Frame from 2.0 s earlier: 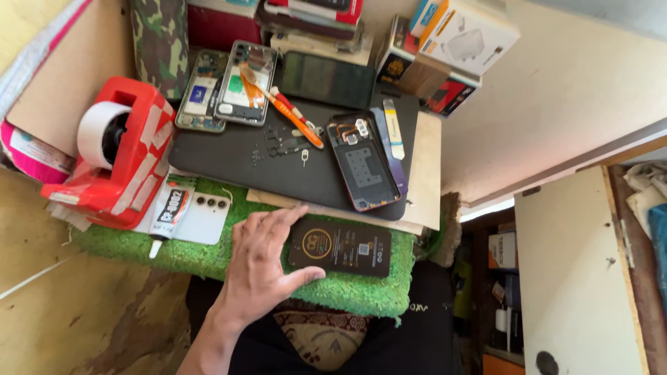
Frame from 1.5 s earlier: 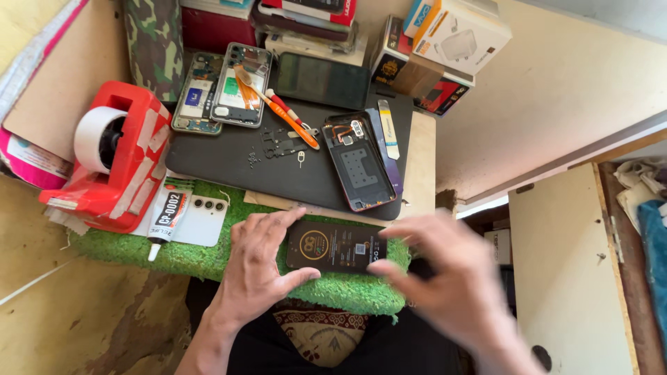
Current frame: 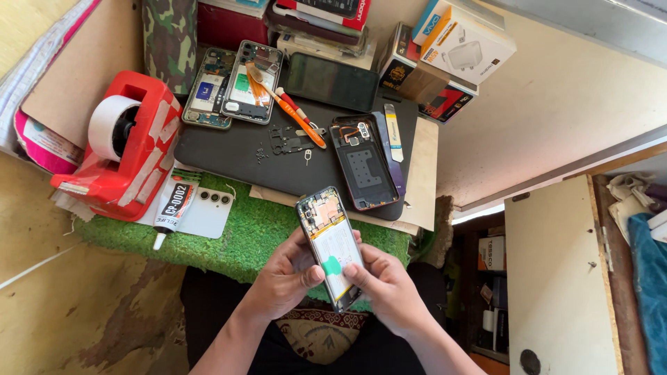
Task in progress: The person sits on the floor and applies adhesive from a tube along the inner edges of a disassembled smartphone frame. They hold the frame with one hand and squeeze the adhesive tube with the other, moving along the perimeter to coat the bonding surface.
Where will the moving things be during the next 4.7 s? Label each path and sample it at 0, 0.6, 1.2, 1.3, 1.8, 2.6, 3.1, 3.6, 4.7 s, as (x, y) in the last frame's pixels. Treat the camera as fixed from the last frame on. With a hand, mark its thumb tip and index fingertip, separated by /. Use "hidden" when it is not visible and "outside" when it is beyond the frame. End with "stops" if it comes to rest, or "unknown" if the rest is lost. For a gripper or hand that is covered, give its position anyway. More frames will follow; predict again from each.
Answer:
smartphone frame: (329, 246) (333, 251) (326, 252) (324, 250) (295, 235) (327, 268) (330, 278) stops
white phone battery with yellow edges: (339, 260) (337, 253) (344, 261) (344, 257) (353, 255) (349, 261) stops
left hand: (320, 269)/(337, 219) (334, 274)/(330, 218) (329, 268)/(327, 220) (325, 268)/(326, 223) (272, 243)/(297, 209) (309, 287)/(328, 229) (319, 295)/(336, 238) (322, 294)/(339, 240) (321, 287)/(336, 239)
right hand: (345, 265)/(331, 256) (342, 274)/(347, 279) (361, 263)/(366, 271) (369, 257)/(371, 264) (372, 232)/(376, 237) (333, 254)/(332, 238) (340, 253)/(342, 245) (345, 255)/(344, 244) (338, 249)/(339, 241)

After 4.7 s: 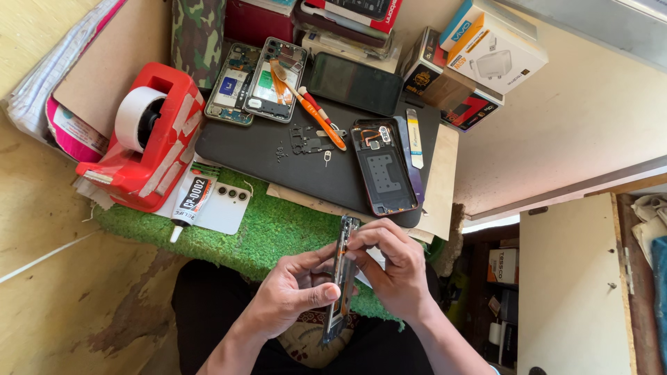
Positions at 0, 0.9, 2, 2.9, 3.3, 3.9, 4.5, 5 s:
smartphone frame: (340, 278) (341, 273) (333, 260) (320, 248) (319, 242) (322, 239) (336, 239) (377, 215)
left hand: (333, 289)/(349, 242) (329, 284)/(349, 235) (317, 271)/(336, 224) (310, 271)/(323, 218) (320, 270)/(328, 224) (324, 268)/(322, 216) (325, 267)/(326, 221) (301, 258)/(319, 220)
right hand: (351, 252)/(353, 244) (349, 257)/(360, 254) (349, 282)/(351, 256) (337, 316)/(345, 250) (331, 304)/(338, 245) (339, 300)/(346, 219) (360, 290)/(350, 219) (394, 270)/(383, 205)

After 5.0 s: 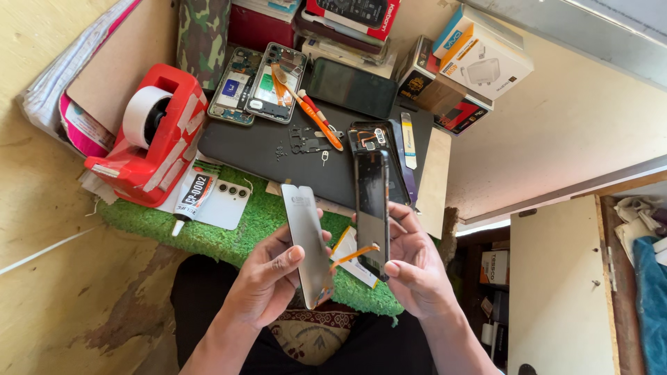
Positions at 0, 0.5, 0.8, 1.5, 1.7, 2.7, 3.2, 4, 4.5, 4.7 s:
smartphone frame: (372, 214) (451, 192) (451, 198) (482, 188) (483, 187) (440, 235) (384, 258) (344, 250) stops
phone display panel with orange flex cable: (306, 245) (313, 241) (313, 243) (374, 151) (382, 155) stops
white phone battery with yellow edges: (353, 258) (353, 258) (353, 258) (353, 258) (353, 258) (363, 260) (286, 232) (269, 216) stops
CP-0002 adhesive tube: (195, 192) (195, 192) (195, 192) (195, 192) (195, 192) (195, 192) (195, 192) (194, 192) (197, 263) (336, 280)
small white tube cap: (177, 228) (177, 228) (177, 228) (177, 228) (177, 228) (177, 228) (177, 228) (169, 240) hidden hidden
left hand: (298, 253)/(316, 219) (290, 236)/(326, 228) (307, 294)/(323, 221) (374, 170)/(388, 134) (372, 165)/(391, 140) (349, 286)/(368, 238) (280, 257)/(293, 206) (199, 217)/(176, 193) (164, 293)/(144, 265) (297, 309)/(290, 280)
right hand: (387, 265)/(378, 205) (458, 251)/(437, 189) (441, 225)/(445, 191) (466, 218)/(478, 180) (471, 219)/(481, 176) (463, 250)/(452, 214) (408, 261)/(392, 231) (368, 284)/(367, 233) (366, 279)/(366, 250) (408, 272)/(374, 295)

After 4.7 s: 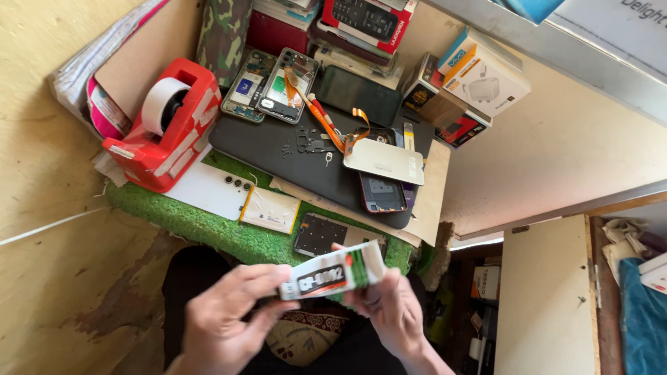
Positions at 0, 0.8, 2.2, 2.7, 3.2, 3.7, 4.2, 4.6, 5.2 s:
CP-0002 adhesive tube: (331, 273) (378, 261) (401, 252) (387, 262) (333, 266) (354, 268) (361, 278) (357, 281) (386, 292)
small white tube cap: hidden hidden (207, 179) (192, 167) stops
left hand: (291, 303)/(286, 273) (332, 277)/(327, 264) (214, 180)/(206, 167) (357, 301)/(351, 250) (329, 259)/(335, 236) (335, 269)/(324, 286) (350, 294)/(335, 308) (353, 298)/(351, 301) (356, 314)/(349, 284)
right hand: (401, 274)/(366, 295) (402, 243)/(371, 247) (424, 243)/(393, 236) (398, 251)/(377, 244) (338, 288)/(335, 277) (339, 289)/(339, 276) (354, 280)/(349, 279) (362, 299)/(362, 285) (409, 277)/(380, 272)

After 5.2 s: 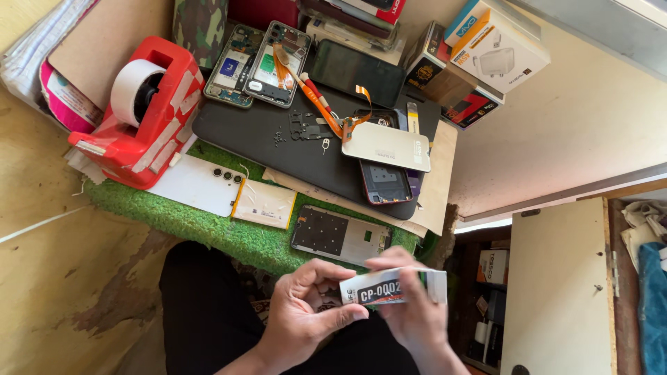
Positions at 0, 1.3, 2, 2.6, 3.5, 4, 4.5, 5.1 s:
smartphone frame: (341, 236) (352, 258) stops
CP-0002 adhesive tube: (391, 288) (381, 252) (376, 255) stops
left hand: (359, 310)/(351, 278) (344, 315)/(354, 296) stops
right hand: (415, 270)/(383, 265) (371, 255)/(370, 234) (370, 258)/(368, 240) stops

